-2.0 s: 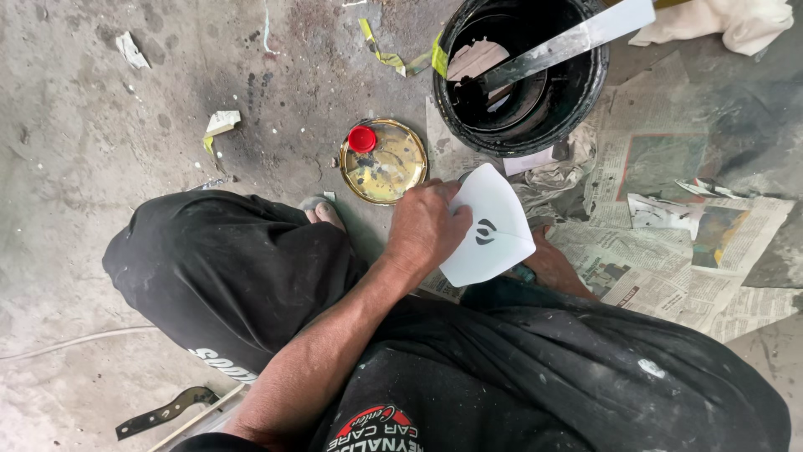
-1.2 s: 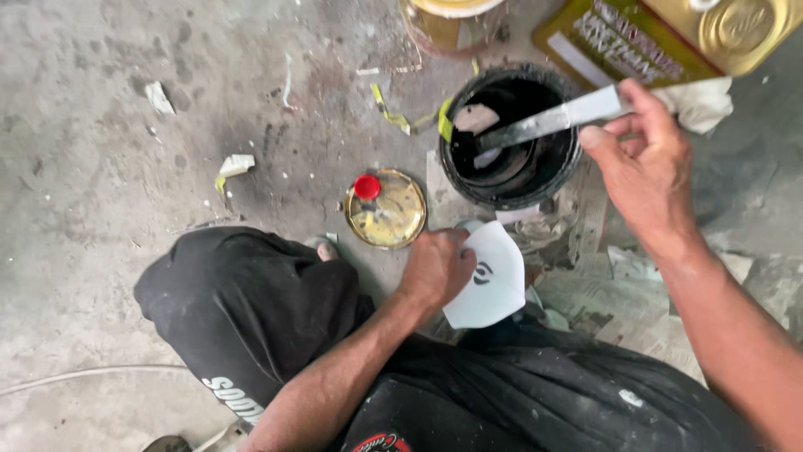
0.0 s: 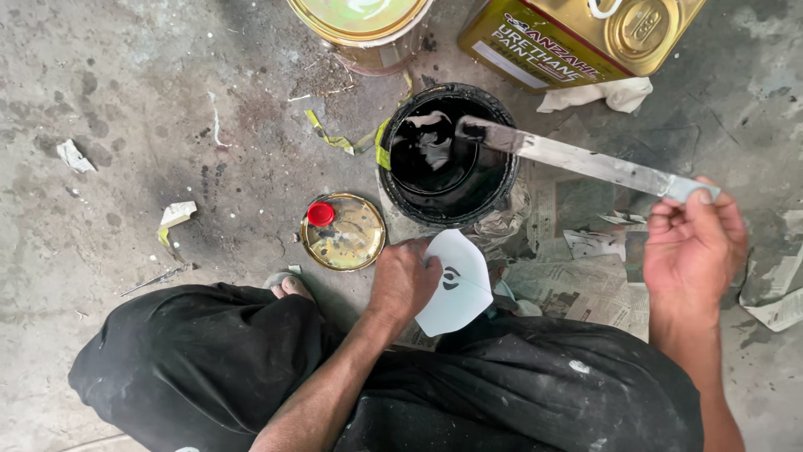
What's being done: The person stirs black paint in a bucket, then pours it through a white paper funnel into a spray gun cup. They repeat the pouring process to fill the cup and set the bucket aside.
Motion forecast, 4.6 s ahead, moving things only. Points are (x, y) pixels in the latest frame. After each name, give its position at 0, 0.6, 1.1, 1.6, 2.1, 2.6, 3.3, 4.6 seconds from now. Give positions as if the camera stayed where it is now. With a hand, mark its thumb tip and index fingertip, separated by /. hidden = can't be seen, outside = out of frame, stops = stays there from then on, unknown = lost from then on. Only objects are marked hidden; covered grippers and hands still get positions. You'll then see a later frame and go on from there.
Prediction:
black paint bucket with yellow tape: (448, 156) (448, 156) (448, 156) (448, 156) (429, 21) (493, 11) outside (773, 32)
flat metal stirring stick: (583, 161) (582, 171) (535, 175) (494, 51) stops
white paper funnel: (454, 282) (444, 255) (418, 226) (429, 204) (444, 207) (450, 213) (523, 159) (618, 136)
left hand: (431, 259)/(432, 248) (422, 229)/(421, 218) (393, 200)/(392, 186) (404, 180)/(404, 169) (414, 186)/(416, 170) (425, 188)/(422, 173) (482, 135)/(491, 129) (587, 88)/(593, 87)
right hand: (701, 194)/(704, 187) (636, 226)/(634, 222) (591, 198)/(590, 198) (562, 119)/(566, 100) (473, 57)/(470, 66) (549, 86)/(533, 60) (708, 85)/(743, 28) (763, 142)/outside

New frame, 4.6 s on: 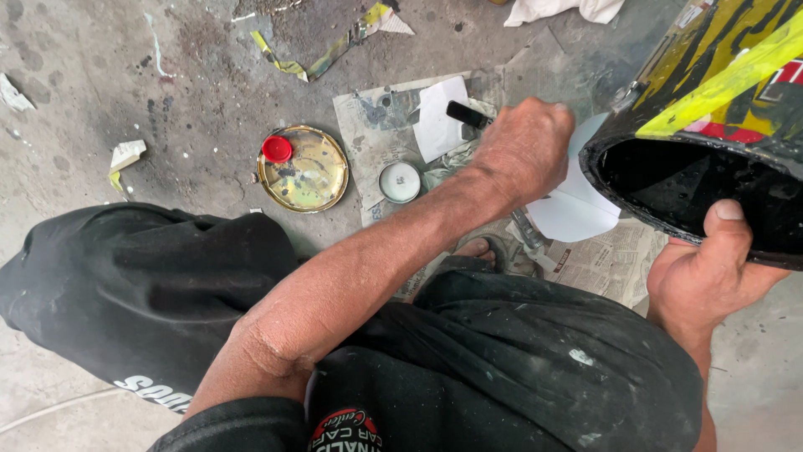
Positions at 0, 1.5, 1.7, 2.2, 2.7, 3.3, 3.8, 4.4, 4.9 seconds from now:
black paint bucket with yellow tape: (709, 132) (659, 108) (654, 111) (639, 108) (649, 112) (657, 126) (658, 135) (652, 134) (654, 147)
white paper funnel: (577, 195) (566, 185) (565, 186) (561, 187) (562, 182) (562, 178) (566, 179) (563, 182) (563, 186)
left hand: (547, 147)/(555, 144) (544, 138)/(550, 114) (543, 138)/(547, 114) (540, 134)/(546, 114) (542, 136)/(546, 115) (536, 139)/(542, 123) (541, 140)/(545, 125) stops
right hand: (710, 217)/(773, 187) (712, 200)/(748, 166) (712, 201)/(739, 169) (711, 192)/(720, 164) (715, 193)/(730, 163) (721, 207)/(738, 173) (722, 210)/(741, 178) (724, 210)/(727, 184) (725, 225)/(725, 210)

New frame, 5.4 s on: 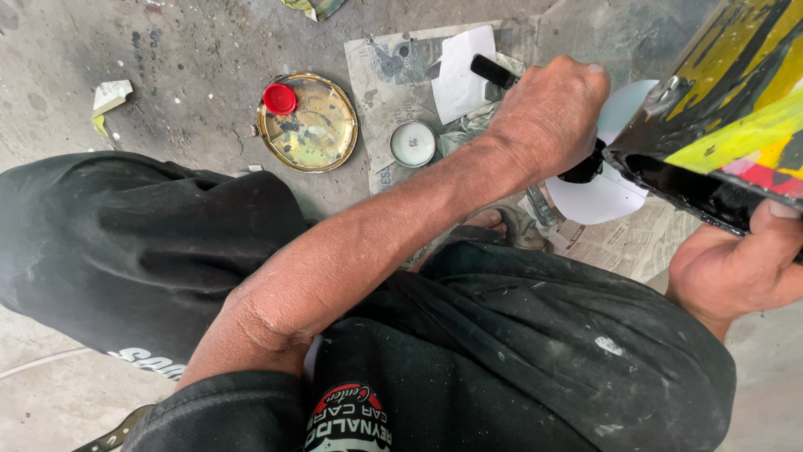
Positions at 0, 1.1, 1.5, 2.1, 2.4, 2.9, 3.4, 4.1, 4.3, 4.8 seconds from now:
black paint bucket with yellow tape: (725, 126) (738, 95) (790, 93) (782, 40) (775, 61) (775, 61) (775, 61) (775, 61) (775, 61) hidden
white paper funnel: (600, 163) (610, 150) (613, 145) (581, 154) (589, 158) (593, 163) (612, 180) (633, 172) (651, 159) (687, 173)
metal spray gun with cup: (542, 206) (542, 206) (542, 206) hidden hidden hidden hidden hidden hidden (595, 192)
left hand: (582, 127)/(592, 101) (584, 108)/(592, 94) (563, 105)/(575, 103) (547, 119)/(554, 116) (556, 122)/(565, 119) (560, 128)/(562, 131) (582, 145)/(587, 140) (606, 131)/(609, 126) (609, 117)/(631, 98) (679, 86)/(700, 71)
right hand: (774, 199)/(772, 172) (772, 176)/(760, 138) (797, 155)/(786, 106) (791, 66)/(718, 75) (665, 155)/(669, 125) (517, 219)/(527, 193) (518, 214)/(528, 194) (532, 201)/(542, 190) (541, 198)/(550, 189) (564, 178)/(576, 167)

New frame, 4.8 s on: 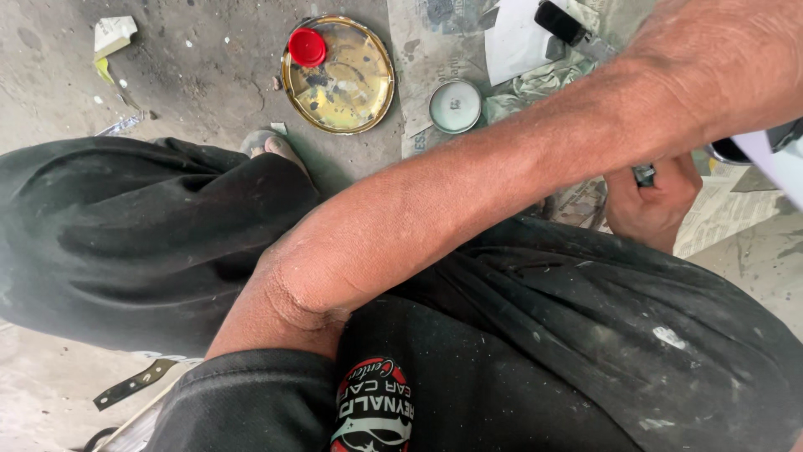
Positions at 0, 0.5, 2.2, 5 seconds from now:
white paper funnel: (772, 157) outside hidden hidden
metal spray gun with cup: (645, 173) (656, 141) (639, 61) hidden
left hand: (789, 39)/outside (773, 67)/outside unknown
right hand: (607, 151)/(624, 138) (593, 139)/(609, 122) (572, 101)/(601, 63) (564, 71)/(567, 65)

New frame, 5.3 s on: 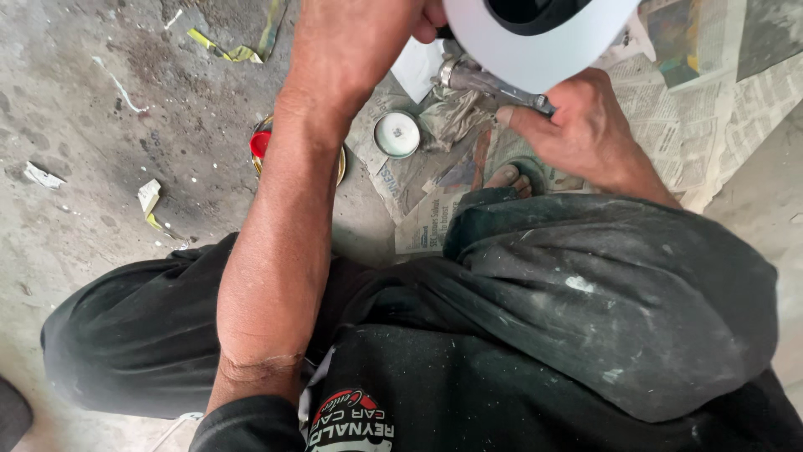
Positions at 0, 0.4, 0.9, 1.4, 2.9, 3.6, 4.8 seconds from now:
white paper funnel: (540, 30) outside outside outside outside outside outside
metal spray gun with cup: (492, 80) (532, 47) (523, 67) (542, 51) outside hidden (504, 83)
left hand: outside (541, 89)/outside (563, 72)/outside (570, 14)/outside outside (570, 6)/outside (546, 10)/outside
right hand: (504, 112)/(509, 82) (528, 86)/(542, 25) (524, 104)/(533, 46) (530, 110)/(531, 50) (559, 62)/outside (553, 63)/(566, 21) (513, 88)/(519, 59)

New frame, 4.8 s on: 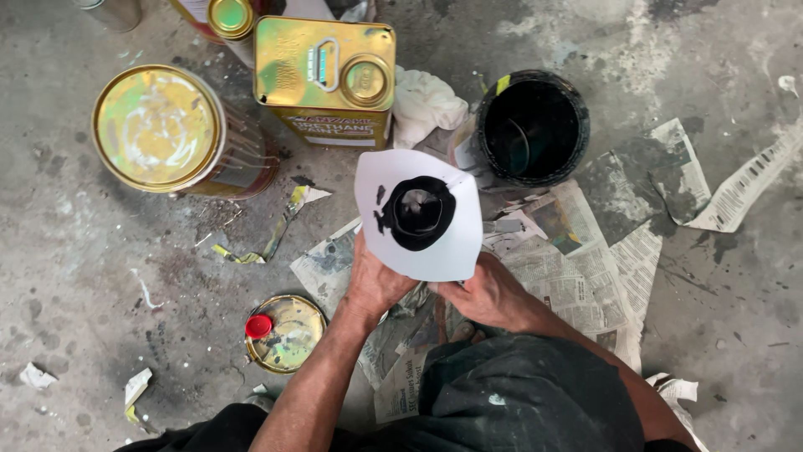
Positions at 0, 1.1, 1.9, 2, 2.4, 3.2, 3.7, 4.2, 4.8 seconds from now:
black paint bucket with yellow tape: (524, 129) (528, 125) (583, 68) (567, 70) (528, 88) (524, 104) (521, 110) stops
white paper funnel: (419, 215) (449, 217) (456, 208) (461, 206) (469, 199) stops
metal spray gun with cup: (424, 284) hidden hidden hidden hidden (444, 227) stops
left hand: (436, 246)/(427, 223) (450, 243)/(419, 197) (461, 242)/(419, 188) (466, 242)/(419, 178) (476, 242)/(422, 173) stops
right hand: (433, 285)/(433, 267) (567, 150)/(552, 159) (608, 155)/(627, 87) (609, 157)/(628, 86) (591, 168)/(608, 97) (588, 173)/(611, 115) (588, 176)/(620, 116) (593, 172)/(606, 130) (591, 173)/(599, 129)

